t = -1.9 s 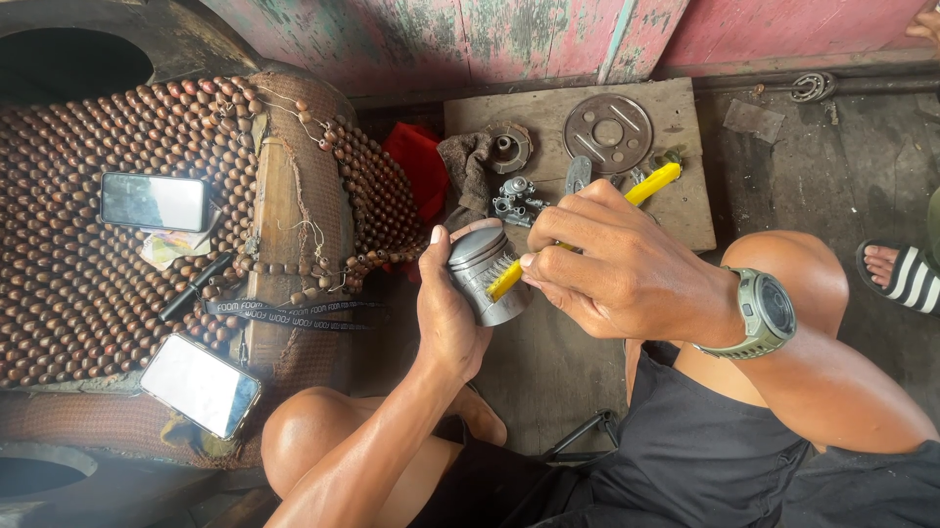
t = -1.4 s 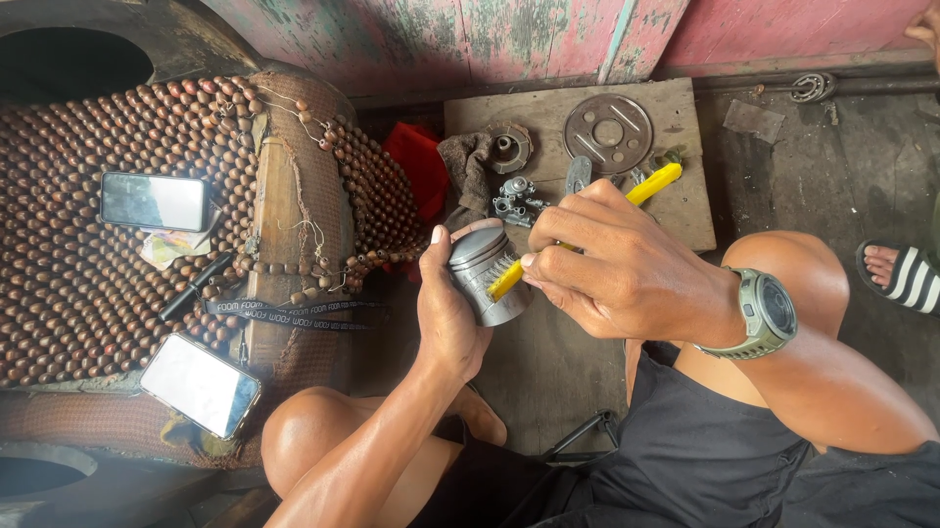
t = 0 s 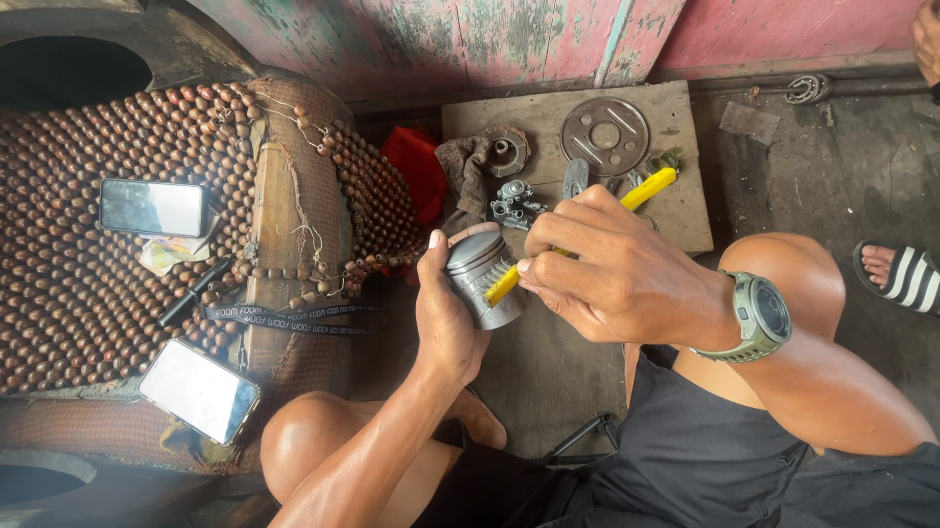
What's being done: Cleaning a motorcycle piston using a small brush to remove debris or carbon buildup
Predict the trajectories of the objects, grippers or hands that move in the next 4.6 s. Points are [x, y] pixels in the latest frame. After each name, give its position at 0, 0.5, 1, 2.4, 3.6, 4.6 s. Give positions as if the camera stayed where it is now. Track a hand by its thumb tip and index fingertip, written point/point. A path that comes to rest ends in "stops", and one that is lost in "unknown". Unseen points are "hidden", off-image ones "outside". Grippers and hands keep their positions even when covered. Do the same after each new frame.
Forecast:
right hand: [529, 278]/[534, 280] [530, 277]/[535, 279] [530, 278]/[535, 281] [530, 280]/[532, 283] [531, 260]/[555, 272] [534, 275]/[539, 281]

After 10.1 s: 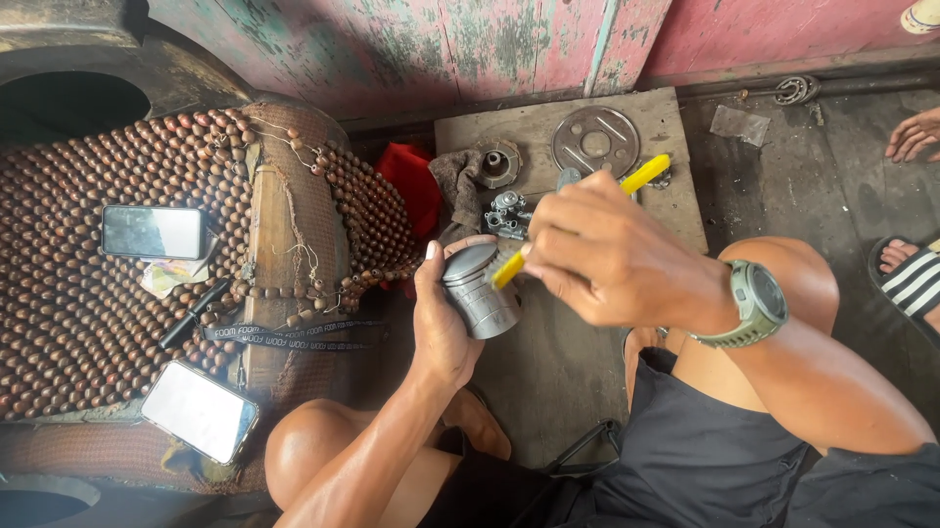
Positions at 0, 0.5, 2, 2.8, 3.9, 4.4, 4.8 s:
small yellow brush: [580, 220] [567, 247] [564, 251] [557, 262] [555, 263] [581, 229] [583, 226]
right hand: [525, 264]/[550, 273] [520, 293]/[527, 298] [519, 297]/[523, 300] [516, 308]/[519, 309] [516, 308]/[520, 312] [530, 275]/[540, 280] [533, 269]/[549, 273]

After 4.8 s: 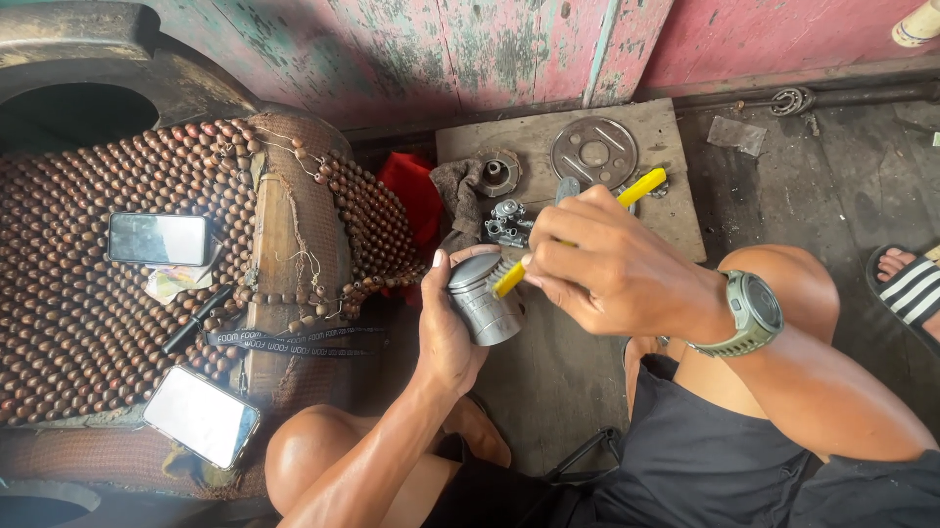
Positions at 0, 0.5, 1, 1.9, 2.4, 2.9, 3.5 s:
small yellow brush: [580, 232] [567, 256] [564, 259] [574, 241] [571, 254] stops
right hand: [531, 275]/[547, 279] [518, 302]/[531, 310] [517, 305]/[529, 313] [526, 291]/[536, 293] [526, 298]/[527, 301] stops

